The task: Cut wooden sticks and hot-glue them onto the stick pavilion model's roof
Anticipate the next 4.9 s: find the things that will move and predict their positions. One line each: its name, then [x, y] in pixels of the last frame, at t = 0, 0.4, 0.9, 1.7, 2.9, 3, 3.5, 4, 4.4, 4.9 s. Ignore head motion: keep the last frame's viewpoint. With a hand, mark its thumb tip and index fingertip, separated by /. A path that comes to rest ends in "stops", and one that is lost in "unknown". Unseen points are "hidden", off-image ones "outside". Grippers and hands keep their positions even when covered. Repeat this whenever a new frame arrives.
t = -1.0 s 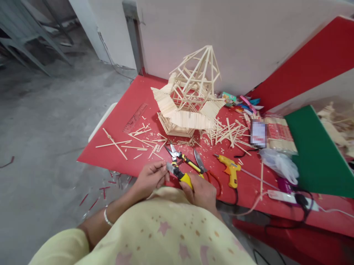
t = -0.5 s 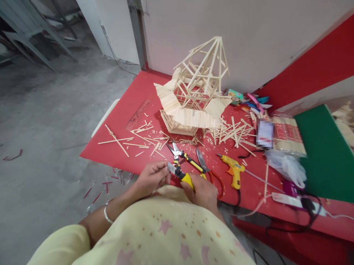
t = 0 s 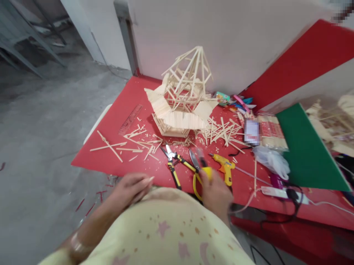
yellow and black utility knife: [204, 147] [222, 126] [211, 117] stops
short wooden stick: [149, 180] [164, 153] [169, 143] [178, 133] [190, 83] [191, 83] [192, 81] stops
left hand: [150, 178]/[145, 190] [166, 155]/[167, 155] [175, 126]/[173, 125] [186, 116]/[181, 114] [197, 65]/[182, 60] [198, 65]/[183, 59] [199, 61]/[186, 56] stops

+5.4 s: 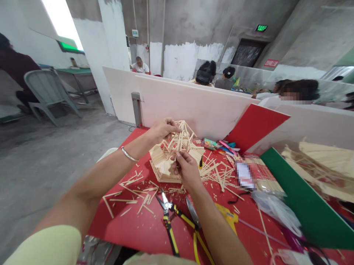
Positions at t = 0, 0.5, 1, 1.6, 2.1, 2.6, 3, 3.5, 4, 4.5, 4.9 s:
short wooden stick: [180, 141] [179, 144] [176, 155] [176, 143] [174, 143] [177, 171] [182, 207] [172, 199] [169, 205] [172, 188] [177, 146]
left hand: [184, 130]/[175, 127] [183, 132]/[175, 130] [179, 142]/[177, 143] [181, 130]/[179, 130] [181, 132]/[179, 131] [181, 169]/[178, 170] [187, 199]/[189, 202] [176, 198]/[179, 197] [176, 193]/[177, 193] [174, 174]/[173, 175] [178, 130]/[172, 124]
right hand: [177, 153]/[175, 154] [175, 155]/[174, 157] [173, 168]/[171, 168] [172, 154]/[171, 156] [170, 152]/[169, 154] [175, 185]/[171, 184] [187, 222]/[181, 222] [193, 217]/[189, 219] [169, 215]/[166, 217] [168, 198]/[167, 203] [175, 159]/[173, 163]

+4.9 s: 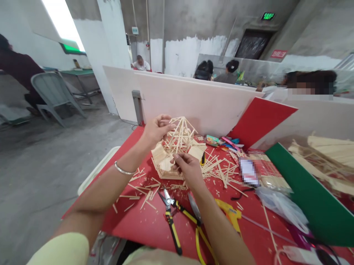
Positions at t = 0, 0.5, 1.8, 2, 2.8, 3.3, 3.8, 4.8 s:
short wooden stick: [176, 142] [179, 138] stops
left hand: [177, 126]/[171, 120] [185, 125]/[175, 122] stops
right hand: [174, 155]/[173, 159] [176, 149]/[175, 153] [179, 148]/[177, 149] stops

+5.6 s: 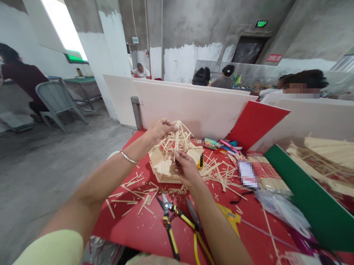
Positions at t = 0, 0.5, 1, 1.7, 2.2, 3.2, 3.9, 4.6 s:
short wooden stick: [176, 141] [176, 142] [173, 165] [159, 190] [150, 205] [141, 197] [142, 205] [150, 208]
black and yellow snips: [168, 211] [168, 211] [168, 211] [168, 211] [167, 212] [160, 218] [159, 215] [165, 219]
left hand: [181, 129]/[171, 126] [180, 129]/[171, 127] [171, 163]/[175, 162] [166, 222]/[171, 224] [157, 204]/[157, 212] [143, 198]/[142, 206] [145, 204]/[143, 217] [150, 208]/[152, 215]
right hand: [175, 153]/[174, 153] [175, 153]/[173, 153] [173, 174]/[171, 178] [178, 224]/[175, 221] [167, 240]/[178, 209] [165, 246]/[161, 213] [162, 232]/[161, 210] [171, 236]/[166, 211]

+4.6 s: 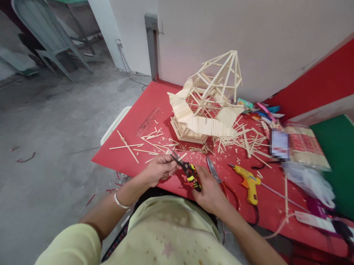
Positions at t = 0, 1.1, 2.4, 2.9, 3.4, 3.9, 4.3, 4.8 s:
short wooden stick: [177, 162] [171, 158] [193, 162] [188, 162] [181, 161] [175, 162] stops
black and yellow snips: [188, 172] [188, 175] [189, 163] stops
scissors with yellow and red handles: [218, 180] [218, 180] [236, 189] [209, 179] [199, 176] [193, 177] stops
left hand: [179, 163]/[178, 168] [176, 158]/[176, 165] [197, 163]/[196, 162] [195, 164]/[195, 163] [189, 163]/[190, 163] [180, 163]/[182, 163] [178, 162]/[180, 163] [180, 164]/[181, 166]
right hand: [194, 186]/[190, 166] [198, 201]/[184, 188] [228, 195]/[237, 179] [200, 188]/[205, 169] [194, 187]/[196, 170] [187, 183]/[188, 172] [184, 184]/[187, 172] [185, 184]/[188, 176]

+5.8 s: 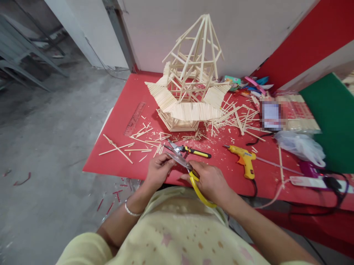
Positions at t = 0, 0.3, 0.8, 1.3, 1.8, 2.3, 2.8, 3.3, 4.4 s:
short wooden stick: [170, 160] [172, 156] [169, 157] [171, 156] [169, 155] [171, 153] [166, 147] [176, 152] [182, 151]
scissors with yellow and red handles: [189, 169] [195, 163] [189, 165] [190, 167] [192, 164] [194, 165] [198, 163] [203, 155] [208, 158]
left hand: [175, 159]/[176, 160] [173, 155]/[175, 156] [173, 156]/[175, 159] [175, 156]/[178, 159] [175, 156]/[176, 156] [174, 153]/[174, 153] [157, 139]/[156, 141] [169, 149]/[164, 144] [186, 152]/[184, 148]
right hand: [186, 174]/[189, 167] [188, 172]/[190, 158] [185, 175]/[186, 159] [186, 174]/[186, 165] [186, 176]/[188, 158] [190, 172]/[194, 160] [193, 170]/[194, 159] [192, 159]/[194, 148] [211, 167]/[213, 155]

